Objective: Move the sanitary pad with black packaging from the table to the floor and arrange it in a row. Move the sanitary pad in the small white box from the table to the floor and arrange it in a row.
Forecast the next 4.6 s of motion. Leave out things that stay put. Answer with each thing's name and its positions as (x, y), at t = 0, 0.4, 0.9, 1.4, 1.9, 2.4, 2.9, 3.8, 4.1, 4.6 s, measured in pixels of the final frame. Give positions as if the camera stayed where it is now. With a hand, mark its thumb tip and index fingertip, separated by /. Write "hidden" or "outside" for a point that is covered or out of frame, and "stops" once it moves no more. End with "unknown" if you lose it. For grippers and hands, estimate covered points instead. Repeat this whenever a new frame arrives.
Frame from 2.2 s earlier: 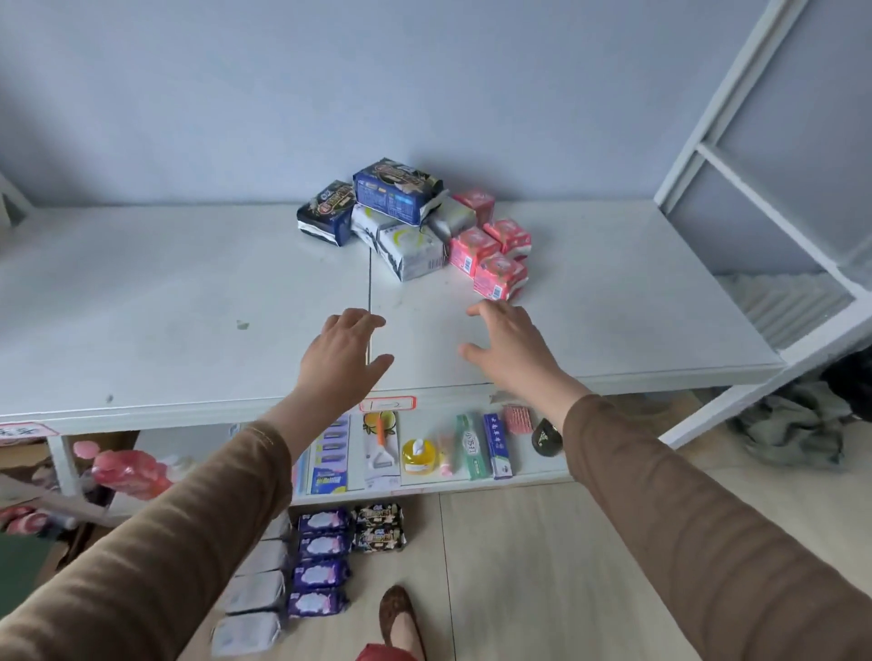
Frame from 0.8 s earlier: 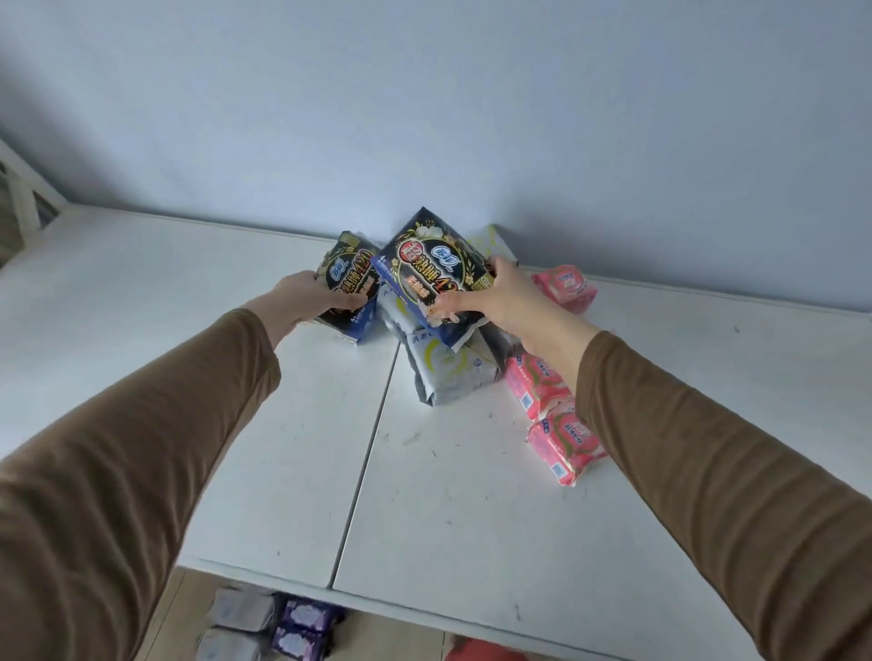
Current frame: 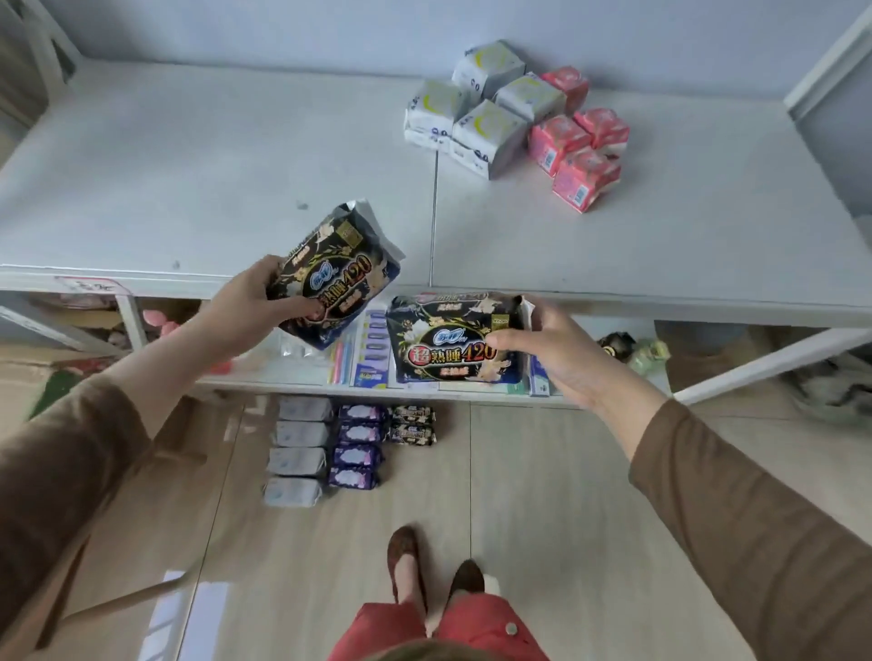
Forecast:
black sanitary pad pack: (334, 275) (372, 455) (403, 482) (415, 457) (412, 451) stops
black sanitary pad pack: (456, 339) (475, 494) (444, 531) (422, 500) (407, 481) (409, 472) stops
left hand: (321, 306)/(305, 284) (357, 477)/(353, 438) (389, 492)/(386, 474) (394, 466)/(401, 448) (381, 463)/(387, 442) (375, 484)/(378, 464) (425, 490)/(423, 456) (505, 245)/(496, 202) (469, 154)/(444, 120) (464, 103)/(427, 118)
right hand: (487, 348)/(487, 317) (498, 503)/(499, 468) (457, 546)/(464, 526) (433, 517)/(438, 500) (425, 494)/(424, 477) (427, 501)/(433, 474) (486, 497)/(487, 471) (572, 240)/(580, 207) (532, 151)/(541, 121) (486, 138)/(505, 106)

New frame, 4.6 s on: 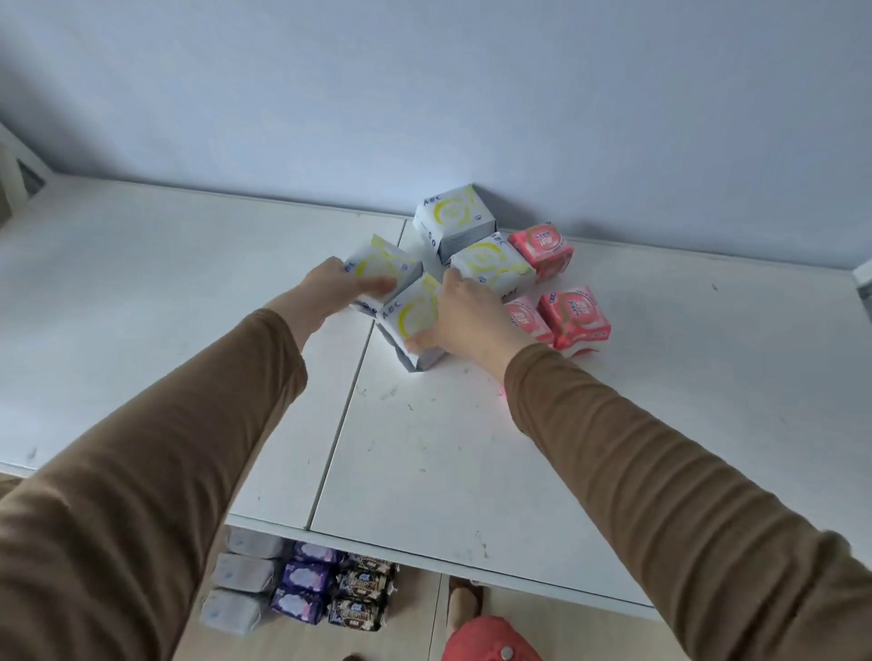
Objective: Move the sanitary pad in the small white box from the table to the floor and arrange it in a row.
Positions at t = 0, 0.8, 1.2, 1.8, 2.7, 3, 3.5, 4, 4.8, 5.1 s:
small white ABC pad box: (380, 271) (233, 589) outside (394, 650) (426, 546) stops
small white ABC pad box: (416, 320) outside outside outside (425, 595) (417, 578) (420, 572) stops
left hand: (397, 283)/(363, 284) (235, 587)/(240, 540) outside (389, 660)/(387, 623) (417, 553)/(422, 525) (396, 562)/(408, 540) (380, 586)/(390, 563) outside/(380, 653) (380, 561)/(381, 500) (418, 402)/(412, 353)
right hand: (413, 335)/(448, 290) outside/(371, 631) outside outside (431, 614)/(444, 590) (426, 595)/(434, 573) (434, 603)/(450, 572) outside (455, 604)/(476, 543) (496, 413)/(513, 383)

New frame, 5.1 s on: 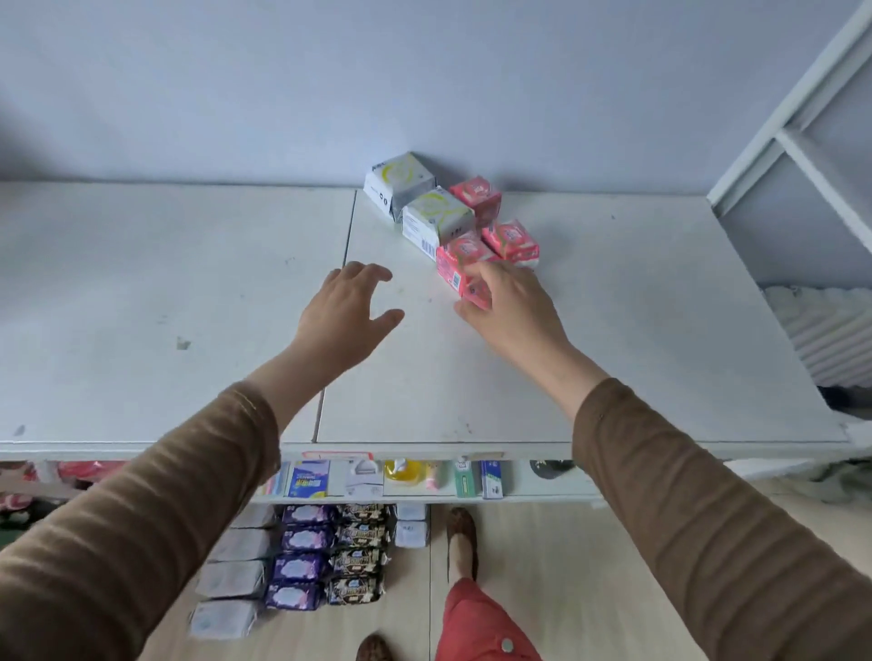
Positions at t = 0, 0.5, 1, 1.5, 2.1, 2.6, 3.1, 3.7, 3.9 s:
small white ABC pad box: (398, 185) (407, 175) (388, 188) (288, 278) (275, 623) (372, 643) (412, 572) (409, 563) (409, 563)
small white ABC pad box: (437, 221) (431, 215) (414, 230) (379, 314) (408, 638) outside (432, 640) (414, 603) (409, 596)
left hand: (397, 311)/(386, 275) (405, 178)/(367, 159) (402, 201)/(372, 195) (297, 287)/(270, 260) (269, 654)/(266, 585) outside/(359, 620) (400, 587)/(401, 558) (387, 583)/(388, 557) (370, 600)/(372, 578)
right hand: (461, 305)/(471, 284) (434, 212)/(464, 201) (407, 244)/(439, 209) (373, 338)/(409, 280) outside/(446, 598) outside outside/(445, 637) (421, 622)/(426, 595) (417, 610)/(420, 586)

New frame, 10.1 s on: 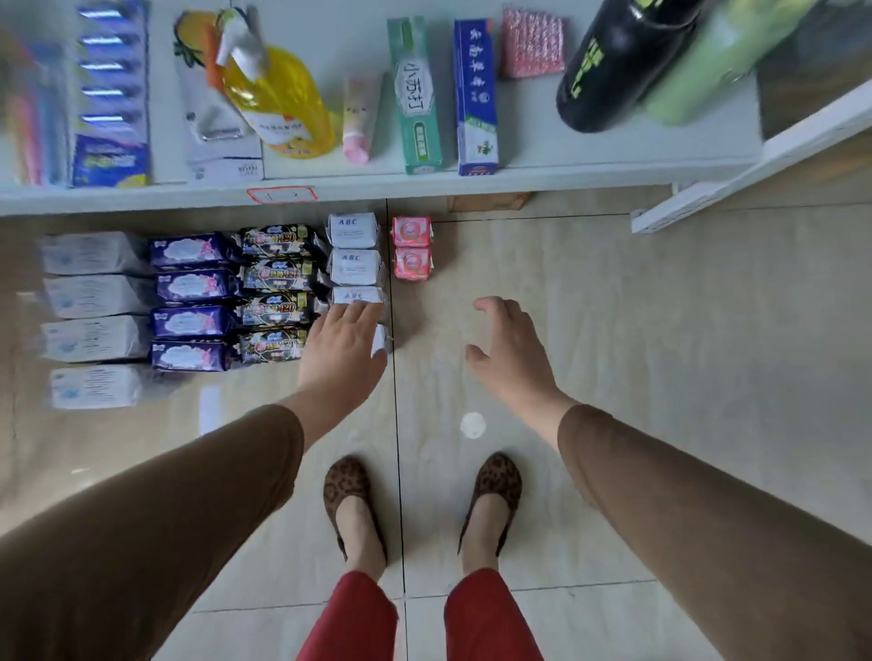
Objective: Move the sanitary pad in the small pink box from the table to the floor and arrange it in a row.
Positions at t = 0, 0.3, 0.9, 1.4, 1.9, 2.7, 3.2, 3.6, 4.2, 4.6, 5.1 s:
small pink pad box: hidden hidden hidden hidden hidden hidden (262, 504) (418, 390) (419, 297) (415, 293) (409, 293)
small pink pad box: hidden hidden hidden hidden hidden hidden (662, 443) (494, 420) (436, 355) (423, 339) (413, 325)
left hand: (382, 348)/(379, 309) (449, 343)/(420, 233) unknown
right hand: (473, 346)/(478, 306) (603, 342)/(613, 260) unknown

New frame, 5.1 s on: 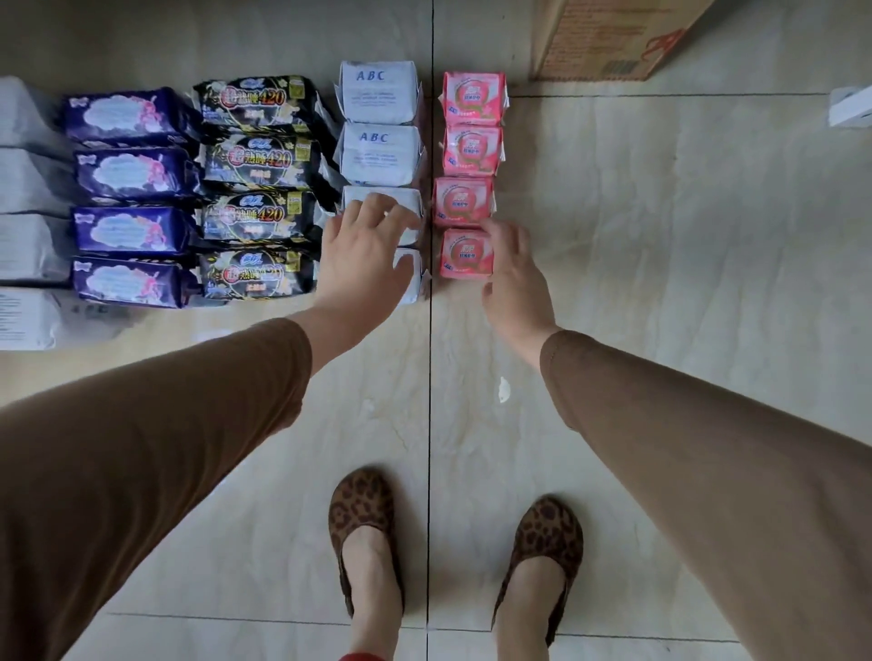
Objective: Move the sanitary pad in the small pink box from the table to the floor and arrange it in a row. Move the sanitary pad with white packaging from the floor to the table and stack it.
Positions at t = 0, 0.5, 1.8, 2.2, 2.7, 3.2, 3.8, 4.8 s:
large white sanitary pad pack: (34, 319) (34, 319) (34, 319) (34, 319) (15, 339) (16, 362) hidden hidden
left hand: (401, 256)/(408, 226) (290, 410)/(288, 356) outside outside outside outside unknown
right hand: (506, 291)/(481, 226) (465, 387)/(459, 292) outside outside (36, 380)/(38, 326) (13, 407)/(41, 353) unknown

